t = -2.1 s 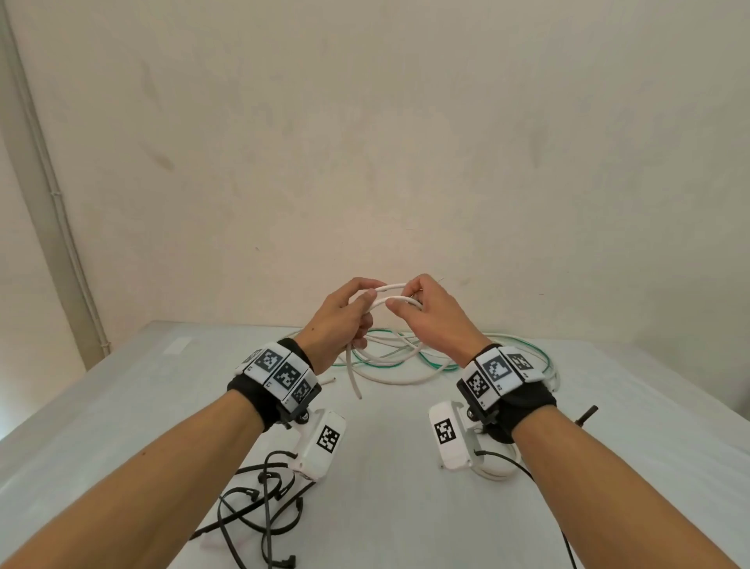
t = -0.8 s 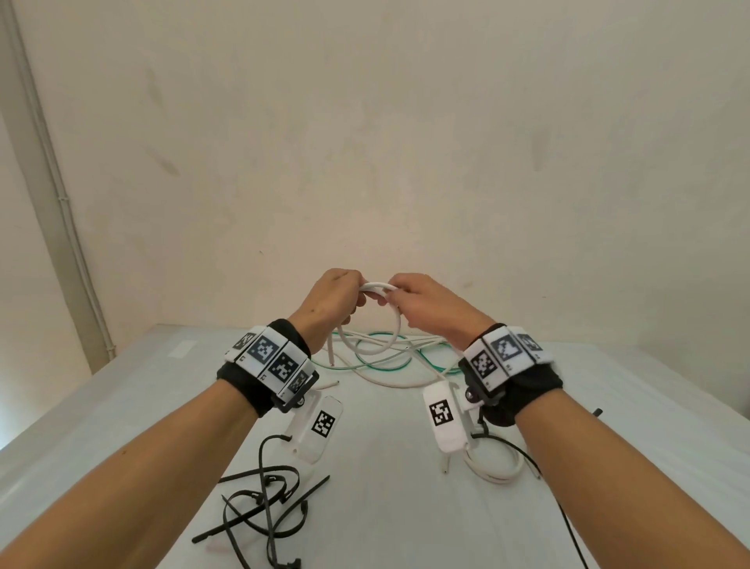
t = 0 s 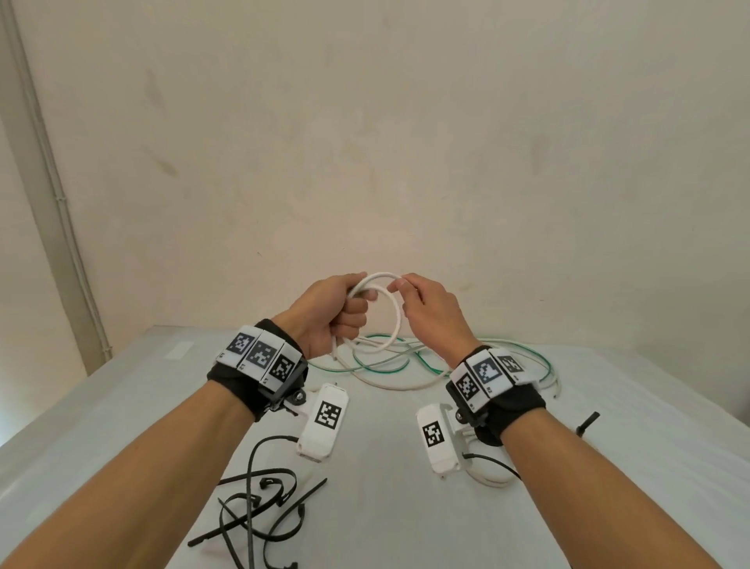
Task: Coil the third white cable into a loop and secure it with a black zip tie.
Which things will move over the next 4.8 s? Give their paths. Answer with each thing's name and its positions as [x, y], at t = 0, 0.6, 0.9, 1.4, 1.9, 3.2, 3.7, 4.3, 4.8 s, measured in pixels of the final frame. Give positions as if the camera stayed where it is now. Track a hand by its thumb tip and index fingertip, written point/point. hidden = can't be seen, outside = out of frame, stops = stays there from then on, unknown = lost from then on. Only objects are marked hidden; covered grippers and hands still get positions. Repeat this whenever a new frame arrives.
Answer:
white cable: [373, 310] [347, 286] [351, 275] [372, 292] [363, 288] [375, 283] [376, 314] [367, 299] [379, 302]
left hand: [361, 274]/[367, 297] [340, 238]/[334, 251] [356, 238]/[356, 245] [372, 274]/[364, 298] [361, 243]/[350, 272] [377, 266]/[372, 290] [388, 271]/[372, 306] [363, 252]/[345, 281] [379, 251]/[367, 285]
right hand: [405, 279]/[390, 292] [369, 315]/[381, 336] [367, 325]/[362, 318] [375, 295]/[376, 298] [410, 260]/[397, 249] [382, 279]/[368, 280] [393, 271]/[408, 292] [393, 275]/[373, 286] [405, 267]/[394, 293]

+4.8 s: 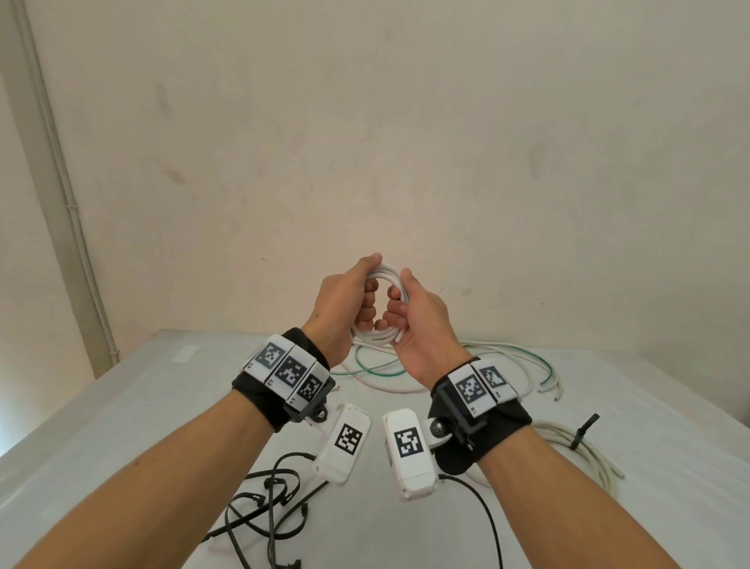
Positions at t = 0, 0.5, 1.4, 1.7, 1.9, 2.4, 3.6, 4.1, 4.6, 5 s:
white cable: [380, 305] [382, 314] [367, 353] [368, 361] [362, 373] [361, 388] [370, 394] stops
black zip tie: [286, 472] [286, 472] [286, 472] [286, 472] [286, 472] [291, 462] [301, 475] [299, 488] [299, 475] [301, 467]
left hand: [380, 255]/[368, 289] [385, 263]/[377, 300] [353, 366]/[359, 366] [339, 375]/[344, 377] [308, 417]/[317, 412] [288, 468]/[290, 462] [310, 475]/[330, 464] [327, 466]/[334, 464] [327, 466]/[314, 463] [316, 459]/[314, 452]
right hand: [405, 271]/[394, 296] [411, 275]/[402, 302] [386, 307]/[381, 339] [382, 315]/[380, 347] [368, 325]/[374, 359] [358, 336]/[377, 371] [370, 345]/[382, 380] stops

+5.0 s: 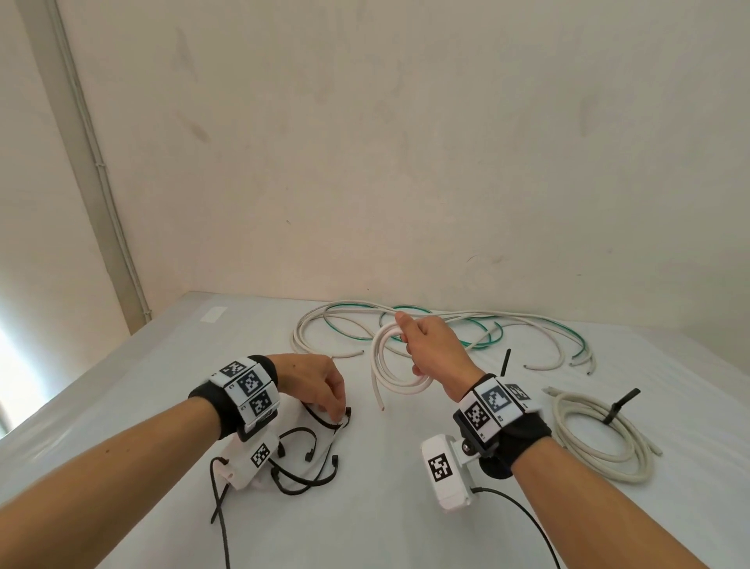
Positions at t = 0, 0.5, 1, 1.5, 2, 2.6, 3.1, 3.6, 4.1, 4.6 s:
black zip tie: [329, 425] [336, 424] [390, 354] [387, 327] [389, 321] [388, 317] [389, 322] [395, 316] [394, 315] [399, 301]
left hand: [342, 419]/[340, 412] [327, 431]/[330, 422] [375, 354]/[385, 352] [391, 325]/[390, 327] [389, 332]/[392, 329] [388, 300]/[390, 307] [394, 311]/[394, 315] [394, 298]/[395, 301] [388, 294]/[384, 292] [408, 301]/[415, 321]
right hand: [400, 310]/[414, 344] [399, 312]/[412, 346] [394, 308]/[409, 346] [403, 308]/[390, 325] [405, 306]/[392, 318] [405, 299]/[394, 309] stops

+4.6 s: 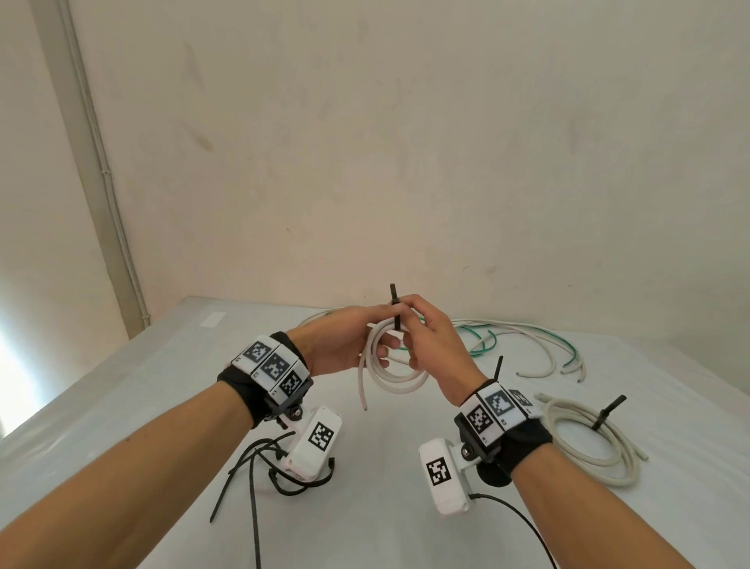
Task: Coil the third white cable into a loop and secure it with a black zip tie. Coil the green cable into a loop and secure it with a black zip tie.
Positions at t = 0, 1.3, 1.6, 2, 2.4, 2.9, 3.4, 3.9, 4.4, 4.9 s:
white cable: [395, 357] [399, 339] [400, 342] [407, 354] [405, 349] [417, 343] [447, 404] [486, 482] [503, 492] [530, 464]
black zip tie: [396, 307] [409, 294] [412, 282] [416, 289] [424, 290] [419, 276] [423, 346] [456, 424] [464, 409] [495, 418]
left hand: [404, 308]/[411, 327] [406, 299]/[421, 304] [407, 305]/[422, 308] [419, 318]/[434, 321] [422, 317]/[432, 317] [415, 308]/[431, 311] [420, 394]/[425, 376] [435, 415]/[434, 420] [414, 399]/[414, 408] [401, 359]/[410, 361]
right hand: [404, 306]/[388, 313] [405, 287]/[407, 289] [412, 274]/[414, 276] [417, 278]/[417, 285] [423, 281]/[421, 280] [434, 330]/[423, 338] [458, 385]/[449, 381] [491, 444]/[480, 439] [467, 482]/[476, 427] [454, 378]/[481, 380]

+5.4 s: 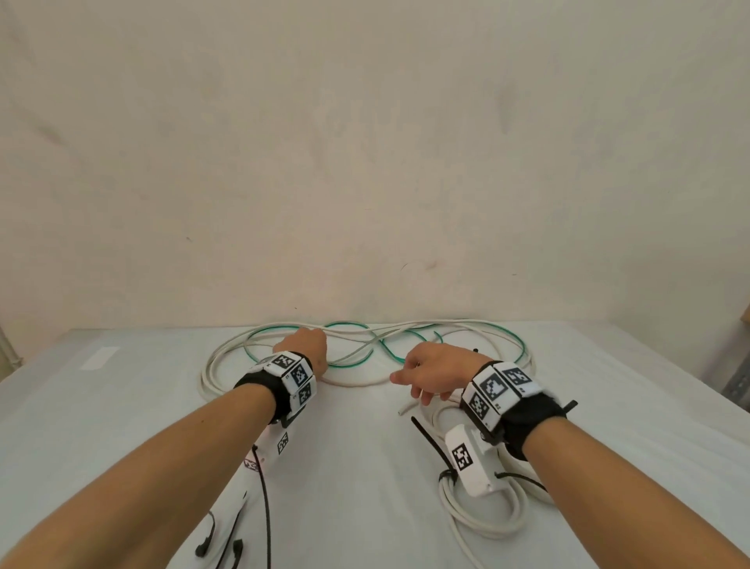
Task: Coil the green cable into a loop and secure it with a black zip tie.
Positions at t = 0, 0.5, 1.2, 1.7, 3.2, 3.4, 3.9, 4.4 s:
green cable: [381, 330] [363, 285] [329, 286] [315, 287] [382, 355] [369, 348] [358, 381] [364, 365]
left hand: [314, 358]/[313, 355] [334, 288]/[321, 296] [279, 340]/[279, 336] [180, 316]/[190, 311] [316, 320]/[326, 342] [300, 295]/[336, 309] [279, 277]/[315, 284] [275, 267]/[288, 263]
right hand: [392, 373]/[408, 383] [385, 315]/[390, 340] [383, 188]/[375, 199] [448, 196]/[421, 212] [311, 273]/[339, 279] [315, 272]/[321, 277] [325, 278]/[323, 276] [304, 293]/[301, 315]

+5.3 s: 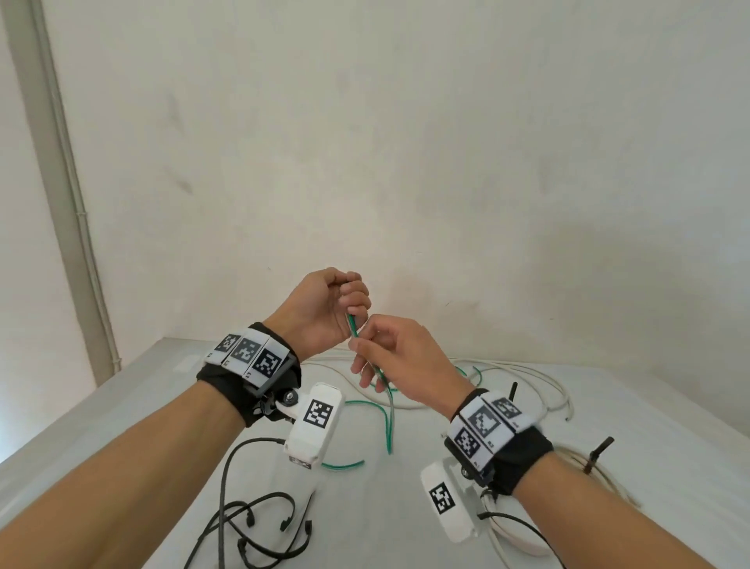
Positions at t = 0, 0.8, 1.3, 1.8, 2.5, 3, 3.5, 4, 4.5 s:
green cable: [388, 399] [378, 354] [382, 334] [356, 352] [351, 329] [360, 343] [378, 343] [367, 348] [357, 324]
left hand: [357, 283]/[348, 281] [377, 317]/[357, 318] [374, 327]/[353, 336] [362, 316]/[358, 319] [351, 262]/[337, 273] [379, 300]/[351, 306] [377, 333]/[367, 344] [369, 333]/[369, 347] [349, 294]/[351, 305]
right hand: [353, 343]/[362, 355] [383, 351]/[434, 366] [387, 306]/[401, 329] [373, 335]/[377, 331] [361, 354]/[357, 373] [375, 346]/[405, 360] [383, 343]/[383, 344] [384, 319]/[393, 324] [368, 343]/[364, 351]

